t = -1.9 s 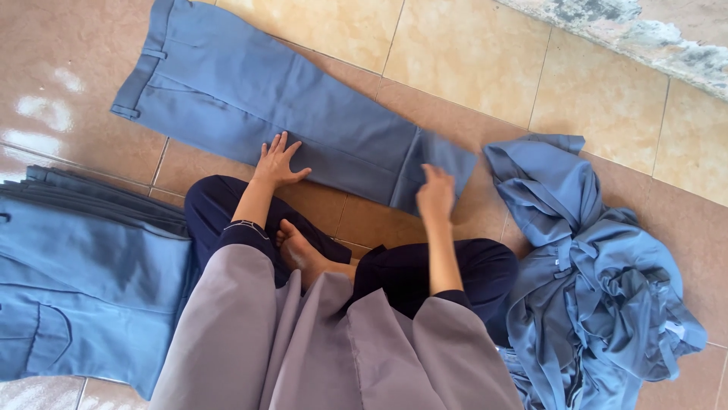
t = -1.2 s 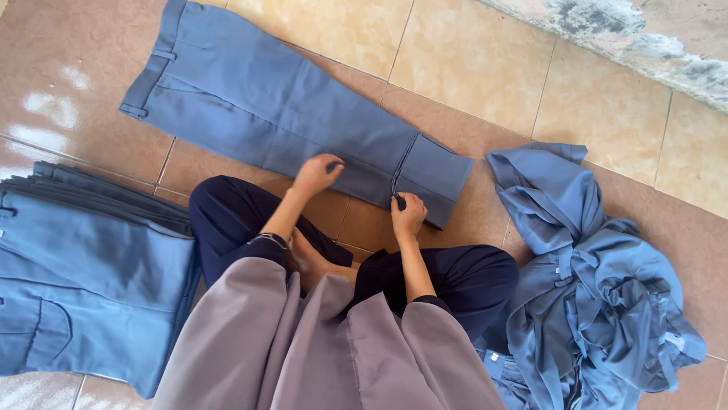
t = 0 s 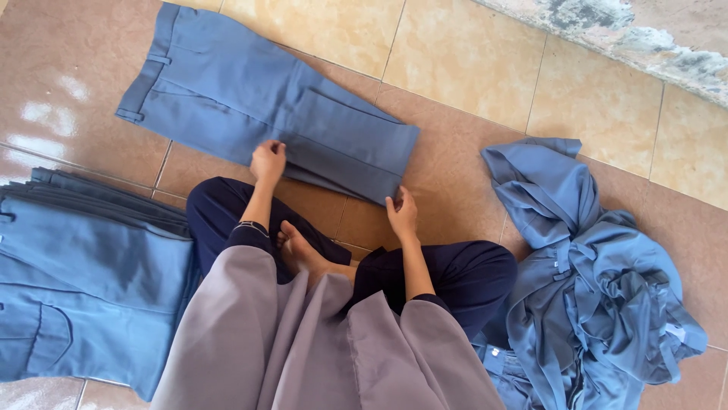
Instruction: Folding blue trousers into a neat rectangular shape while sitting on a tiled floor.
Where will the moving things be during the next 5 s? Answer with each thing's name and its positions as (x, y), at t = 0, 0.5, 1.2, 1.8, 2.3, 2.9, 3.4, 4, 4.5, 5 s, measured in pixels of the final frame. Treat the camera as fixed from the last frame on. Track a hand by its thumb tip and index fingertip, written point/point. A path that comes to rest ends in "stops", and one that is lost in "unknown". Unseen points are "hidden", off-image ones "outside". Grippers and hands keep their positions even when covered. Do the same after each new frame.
blue trousers with flap pocket: (271, 108) (268, 109) (275, 111) (424, 165) (401, 158) (399, 155) (386, 155) (378, 150) (374, 150) (371, 146)
left hand: (283, 147)/(280, 146) (273, 153)/(258, 144) (288, 154)/(277, 146) (297, 154)/(284, 147) (318, 168)/(309, 158) (305, 160)/(299, 150) (377, 180)/(369, 188) (332, 148)/(329, 149) (328, 173)/(314, 156) (363, 202)/(348, 189)
right hand: (388, 199)/(402, 186) (384, 196)/(391, 184) (398, 196)/(409, 184) (553, 197)/(560, 190) (419, 202)/(421, 188) (416, 199)/(425, 183) (379, 198)/(377, 192) (417, 192)/(429, 183) (408, 193)/(421, 176) (394, 206)/(400, 201)

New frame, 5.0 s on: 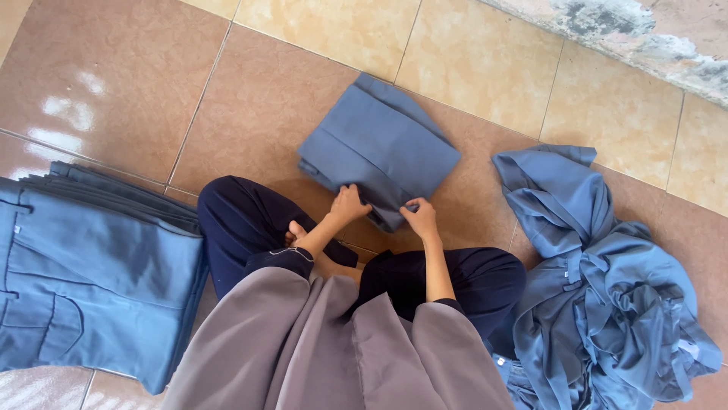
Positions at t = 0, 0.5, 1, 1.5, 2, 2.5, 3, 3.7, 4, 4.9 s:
left hand: (370, 205)/(355, 192) (369, 205)/(361, 173) (335, 187)/(340, 183) (337, 177)/(320, 163) (342, 174)/(328, 160) (346, 174)/(334, 180) (339, 183)/(324, 187) (339, 174)/(327, 187) (336, 173)/(327, 187) (368, 218)/(367, 174)
right hand: (401, 210)/(407, 206) (410, 205)/(412, 179) (373, 211)/(385, 202) (406, 200)/(417, 198) (396, 200)/(407, 191) (397, 200)/(401, 193) (396, 208)/(407, 202) (388, 213)/(400, 201) (392, 212)/(399, 197) (410, 196)/(433, 195)

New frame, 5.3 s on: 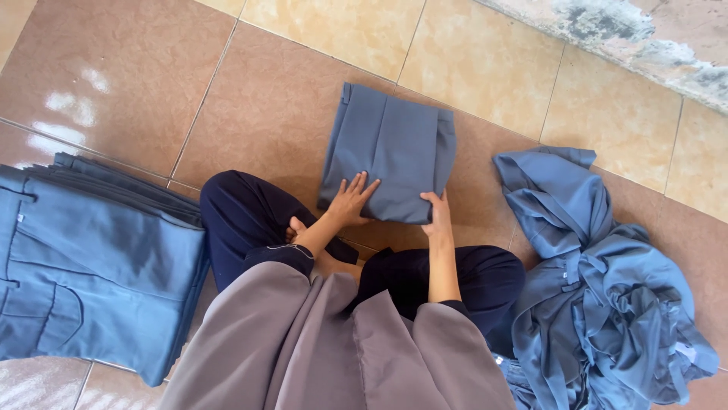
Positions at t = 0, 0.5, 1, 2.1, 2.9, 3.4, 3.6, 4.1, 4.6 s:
blue trousers with flap pocket: (389, 154) (434, 124) (397, 143) (387, 178) (399, 146) (390, 156) (389, 160) (392, 155) (382, 149)
left hand: (372, 225)/(379, 180) (414, 206)/(412, 187) (352, 181)/(339, 178) (352, 166)/(336, 165) (344, 159)/(331, 154) (333, 171)/(327, 168) (331, 165)/(326, 164) (338, 139)/(335, 136) (335, 161)/(318, 158)
right hand: (419, 191)/(440, 176) (356, 166)/(363, 134) (411, 174)/(425, 161) (405, 201)/(431, 205) (436, 194)/(447, 193) (421, 208)/(438, 199) (422, 205)/(436, 202) (438, 170)/(447, 165) (429, 179)/(443, 176)

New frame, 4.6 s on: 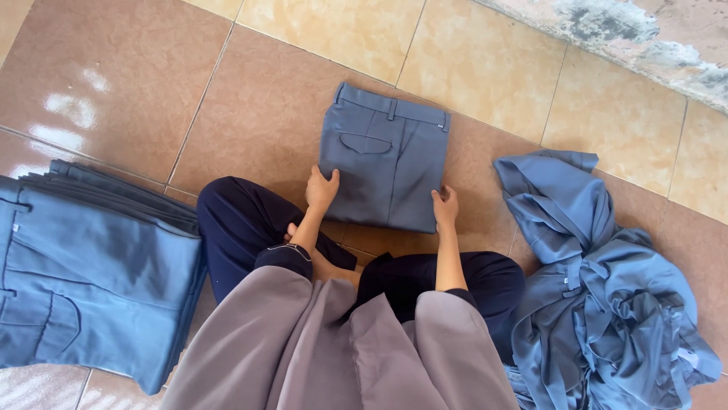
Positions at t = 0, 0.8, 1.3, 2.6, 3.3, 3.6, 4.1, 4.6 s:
blue trousers with flap pocket: (383, 159) (384, 161) (384, 163) (386, 180) (380, 186) (362, 164) (204, 223) (5, 367)
left hand: (335, 171)/(318, 168) (352, 201)/(330, 196) (355, 199)/(345, 188) (353, 189)/(334, 188) (338, 160)/(335, 166) (296, 152)/(295, 158) (119, 260)/(127, 251) outside
right hand: (432, 190)/(445, 186) (410, 216)/(427, 215) (412, 220)/(427, 213) (420, 212)/(431, 210) (429, 186)/(433, 186) (426, 173)/(433, 168) (295, 195)/(307, 174) (127, 277)/(135, 256)

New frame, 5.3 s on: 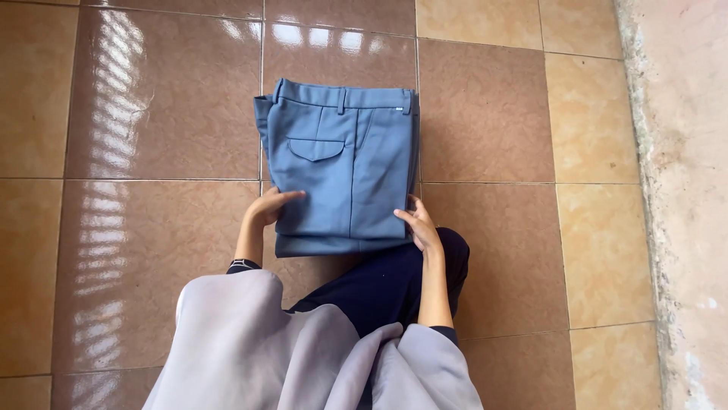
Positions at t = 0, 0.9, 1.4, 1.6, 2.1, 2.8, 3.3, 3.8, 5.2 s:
blue trousers with flap pocket: (341, 162) (339, 175) (334, 177) (335, 177) (335, 179) (343, 158) stops
left hand: (302, 195)/(289, 186) (293, 169)/(285, 173) (357, 182)/(338, 153) (357, 181)/(339, 153) (357, 184)/(338, 156) (404, 189)/(390, 158) (479, 227)/(480, 194) (537, 296)/(549, 265) outside
right hand: (396, 210)/(406, 194) (399, 216)/(409, 198) (360, 191)/(376, 164) (352, 193)/(367, 166) (353, 197)/(368, 170) (401, 205)/(417, 180) (477, 240)/(503, 226) (529, 311)/(559, 313) outside

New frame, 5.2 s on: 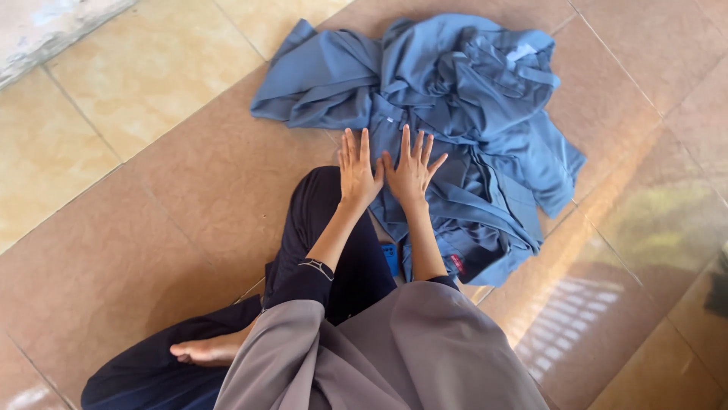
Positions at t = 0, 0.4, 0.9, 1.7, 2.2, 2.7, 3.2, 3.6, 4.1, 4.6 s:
crumpled blue trousers: (478, 77) (478, 77) (478, 77) (471, 101) (415, 137) (401, 148) (366, 127) (280, 136) (159, 226) (201, 236)
left hand: (380, 162)/(365, 131) (386, 169)/(375, 148) (381, 158)/(353, 148) (390, 163)/(379, 144) (378, 166)/(370, 156) (354, 175)/(350, 178) (315, 164)/(319, 169) (229, 188)/(229, 198) (102, 296)/(105, 300) (234, 250)/(194, 247)
right hand: (383, 155)/(406, 128) (407, 180)/(417, 167) (380, 186)/(384, 187) (431, 146)/(434, 147) (360, 207)/(379, 202) (411, 172)/(450, 149) (387, 146)/(395, 134) (294, 138)/(289, 120) (177, 223)/(172, 194) (260, 228)/(248, 203)

